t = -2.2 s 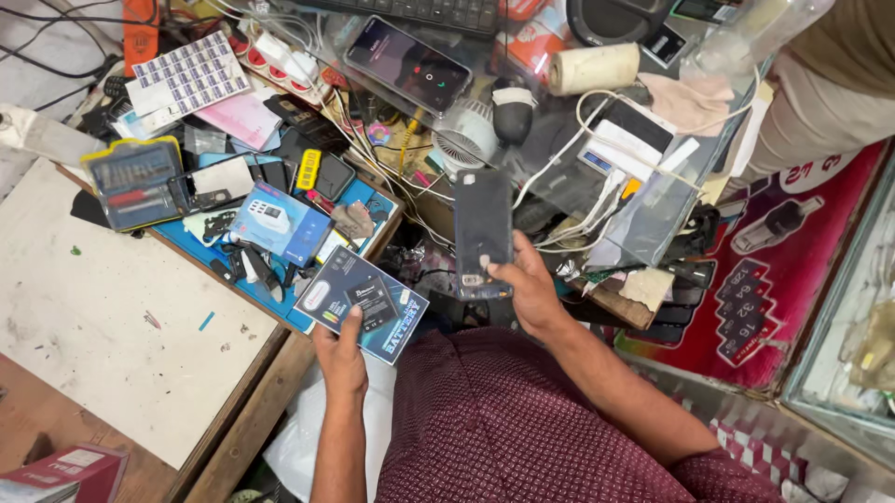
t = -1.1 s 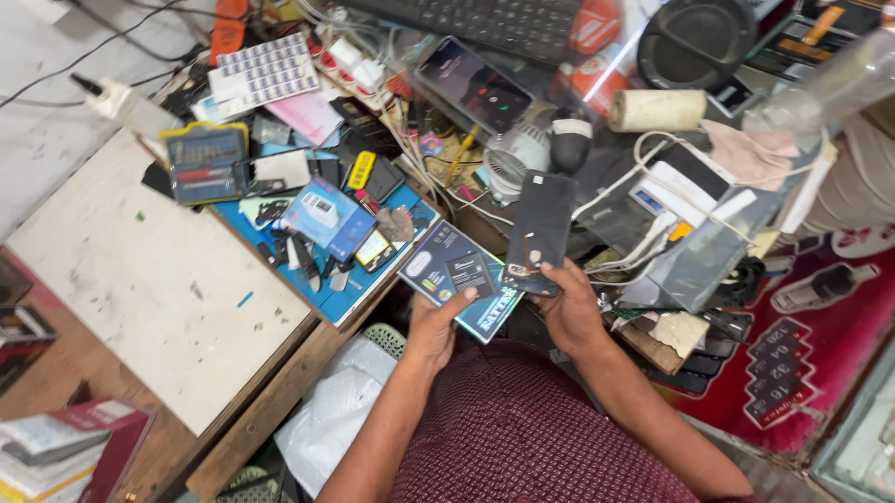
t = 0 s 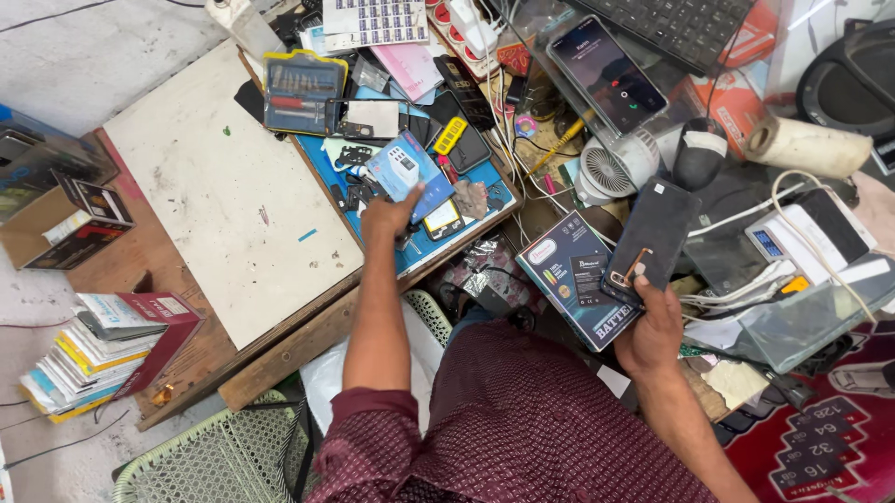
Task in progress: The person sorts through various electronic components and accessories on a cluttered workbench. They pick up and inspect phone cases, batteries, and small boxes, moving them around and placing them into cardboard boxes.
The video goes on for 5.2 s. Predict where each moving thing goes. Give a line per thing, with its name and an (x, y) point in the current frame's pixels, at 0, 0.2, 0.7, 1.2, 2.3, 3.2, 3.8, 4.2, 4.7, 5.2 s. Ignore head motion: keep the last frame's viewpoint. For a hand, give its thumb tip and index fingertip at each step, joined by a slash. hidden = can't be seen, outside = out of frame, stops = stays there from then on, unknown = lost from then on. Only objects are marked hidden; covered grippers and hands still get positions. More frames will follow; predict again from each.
battery retail pack: (578, 282) (579, 279) (581, 277) (584, 276) (582, 277) (575, 266) (574, 268) (574, 267) (562, 260) (554, 265)
dark phone body: (650, 243) (648, 242) (654, 236) (653, 238) (654, 236) (650, 236) (649, 235) (646, 237) (646, 242) (632, 235)
blue and white charger box: (410, 175) (412, 173) (304, 231) (335, 217) (385, 225) stops
magnifying glass: hidden hidden (349, 276) (355, 280) (371, 172) (438, 100) (376, 153) (382, 168) stops
left hand: (422, 190)/(391, 204) (425, 191)/(406, 213) (317, 258)/(345, 264) (327, 236)/(352, 247) (359, 140)/(326, 104) (398, 108)/(388, 104) (357, 119)/(355, 107) (386, 151)/(386, 89) (447, 151)/(442, 120) (547, 281)/(562, 259)
right hand: (641, 281)/(633, 267) (642, 281)/(632, 265) (645, 274)/(637, 256) (645, 274)/(635, 256) (644, 275)/(636, 258) (634, 273)/(630, 255) (632, 273)/(628, 257) (631, 274)/(627, 256) (625, 279)/(624, 264) (635, 277)/(617, 244)

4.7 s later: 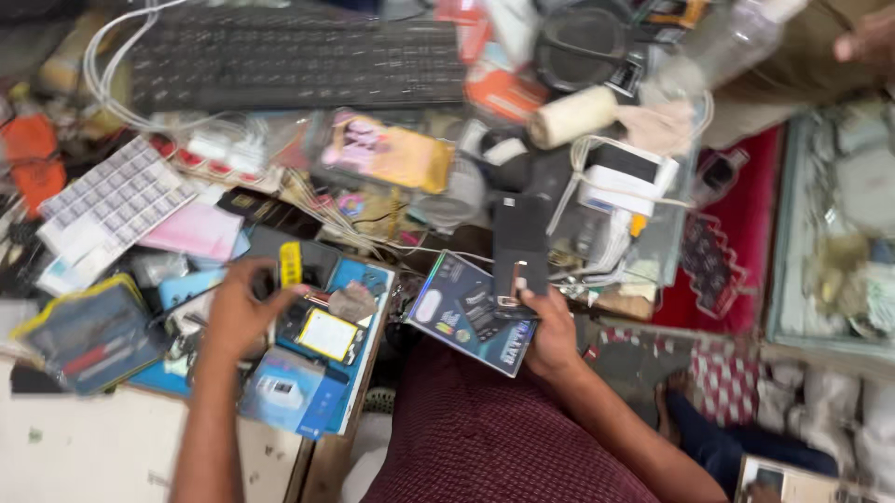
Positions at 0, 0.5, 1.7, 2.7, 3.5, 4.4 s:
battery retail pack: (471, 313) (473, 339) (441, 358) (398, 362) (400, 371) (385, 383)
dark phone body: (520, 251) (511, 270) (513, 363) (520, 312) (475, 344) (473, 298)
blue phone back cover: hidden hidden (507, 411) (453, 340) (418, 336) (425, 346)
left hand: (300, 291)/(271, 265) (478, 358)/(473, 321) (484, 373)/(464, 337) (447, 363)/(422, 331) (428, 366)/(415, 342) (415, 370)/(393, 353)
right hand: (528, 293)/(518, 279) (539, 303)/(505, 283) (525, 340)/(509, 324) (564, 355)/(507, 286) (498, 384)/(483, 334) (466, 333)/(461, 283)

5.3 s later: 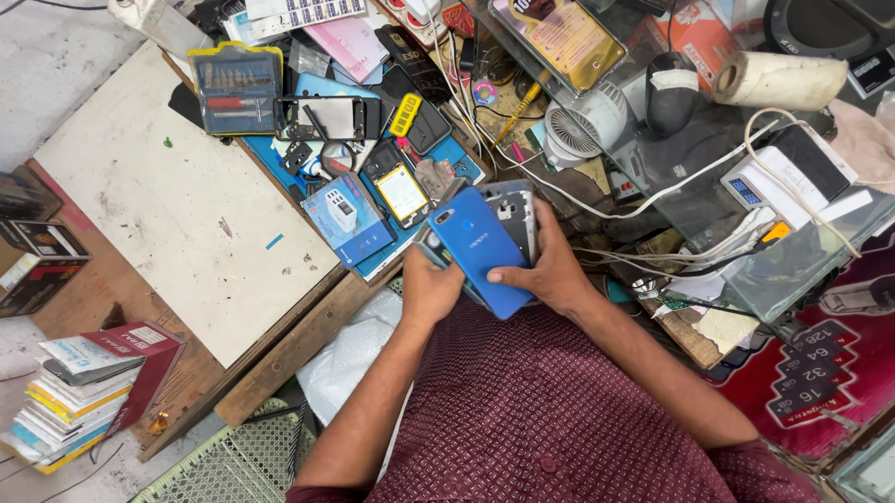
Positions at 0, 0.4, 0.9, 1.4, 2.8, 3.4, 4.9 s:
battery retail pack: (438, 249) (442, 239) (456, 228) (461, 235) hidden (545, 275) (346, 225)
blue phone back cover: (482, 251) (489, 242) (501, 229) (501, 227) (594, 277) (574, 283) (358, 194)
left hand: (473, 248)/(465, 228) (464, 239)/(462, 226) (481, 232)/(480, 222) (478, 243)/(482, 230) unknown
right hand: (492, 275)/(518, 200) (512, 238)/(513, 190) (490, 271)/(530, 173) (495, 275)/(514, 191) (582, 302)/(605, 247) (549, 340)/(592, 240) (360, 198)/(342, 145)

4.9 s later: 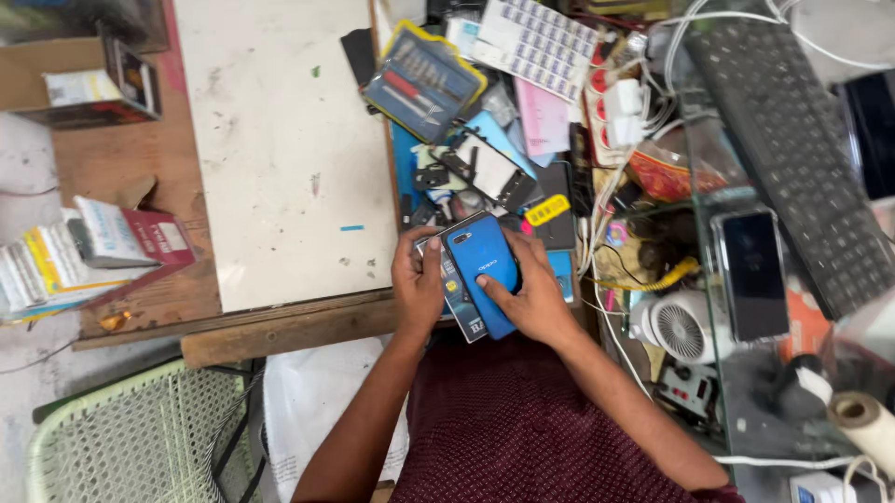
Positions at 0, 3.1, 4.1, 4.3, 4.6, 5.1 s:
battery retail pack: (456, 291) (265, 225) (275, 220) (280, 228) (293, 203) (333, 197)
blue phone back cover: (485, 272) (297, 229) (314, 230) (309, 232) (294, 234) (375, 216)
left hand: (439, 240)/(437, 232) (275, 227)/(236, 226) (299, 223)/(258, 224) (301, 220)/(262, 223) (276, 227)/(286, 207) (339, 232)/(314, 208)
right hand: (487, 279)/(504, 225) outside (312, 238)/(319, 206) (319, 244)/(317, 212) (319, 256)/(319, 208) (386, 228)/(393, 194)

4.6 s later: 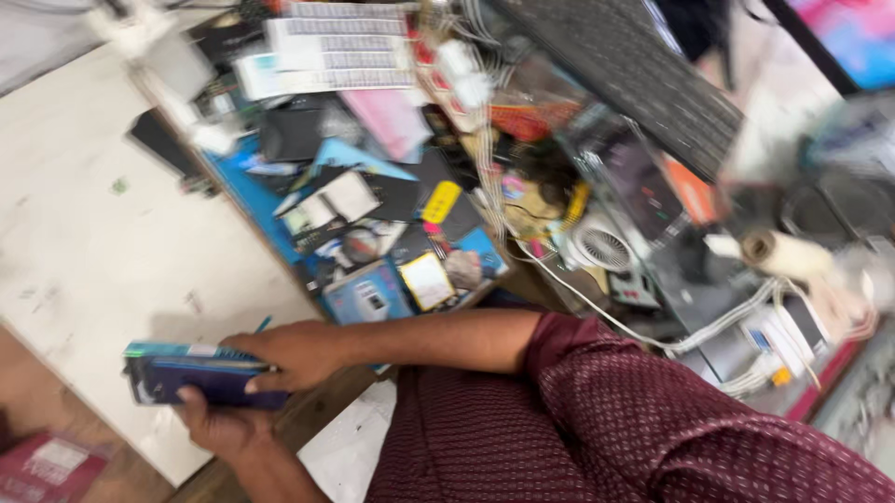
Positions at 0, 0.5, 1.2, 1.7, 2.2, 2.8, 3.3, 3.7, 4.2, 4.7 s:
battery retail pack: (189, 355) (229, 324) (239, 391) (261, 404) outside (222, 433) (254, 380) (274, 336) (264, 340) (264, 345)
blue phone back cover: (210, 384) (285, 316) (294, 304) (293, 336) (245, 339) (241, 333) (233, 331) (253, 293) (244, 295) (247, 300)
maroon box of upright packets: (49, 468) (49, 468) (49, 468) (49, 468) (49, 468) (49, 468) (49, 468) outside outside outside
left hand: (186, 390)/(185, 357) (257, 353)/(217, 341) (232, 404)/(197, 403) (251, 408)/(230, 400) outside (184, 463)/(148, 471) (207, 406)/(162, 428) outside outside outside
right hand: (250, 394)/(221, 343) (303, 325)/(291, 282) (300, 292)/(287, 294) (296, 328)/(294, 329) (249, 327)/(242, 329) (260, 342)/(235, 314) (272, 369)/(252, 348) (281, 335)/(264, 316) (270, 340)/(255, 319) (268, 339)/(262, 323)

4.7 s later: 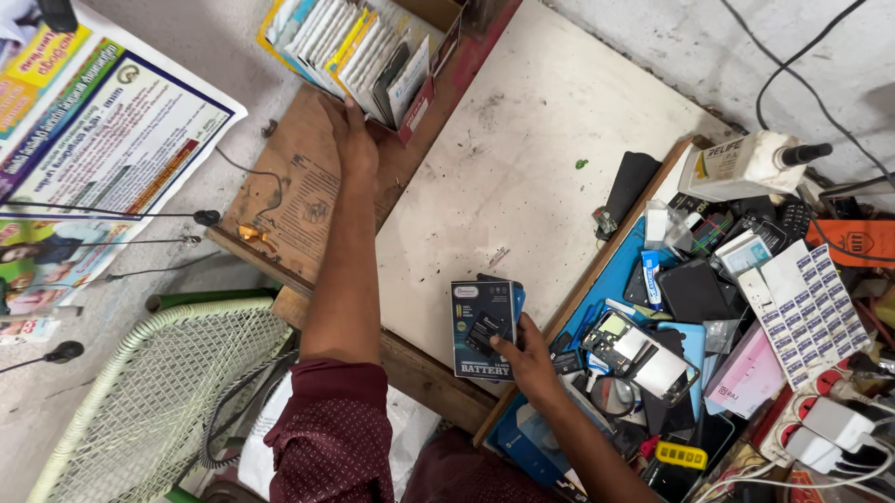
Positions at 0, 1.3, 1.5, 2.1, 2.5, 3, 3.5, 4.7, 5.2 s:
battery retail pack: (482, 330) (451, 249) (453, 249) (443, 244) (451, 248) (452, 248) (451, 256) (448, 286) (448, 286)
maroon box of upright packets: (352, 56) (328, 70) stops
open cardboard box with white packet: (427, 21) (388, 9) (389, 14) (407, 13) (389, 16) (414, 45) (463, 139) (457, 193) (464, 190)
left hand: (347, 98)/(321, 90) (443, 266)/(414, 220) (446, 264)/(419, 222) (447, 264)/(418, 224) (446, 261)/(417, 224) (444, 262)/(417, 221) (433, 263)/(412, 225) (487, 133)/(491, 124) (477, 123)/(497, 112)
right hand: (493, 336)/(498, 316) (441, 62)/outside (430, 88)/(448, 25) (424, 120)/(430, 90) (420, 76)/(432, 16) (455, 111)/(453, 94) (501, 211)/(494, 185) (491, 144)/(503, 136) (500, 163)/(521, 125)

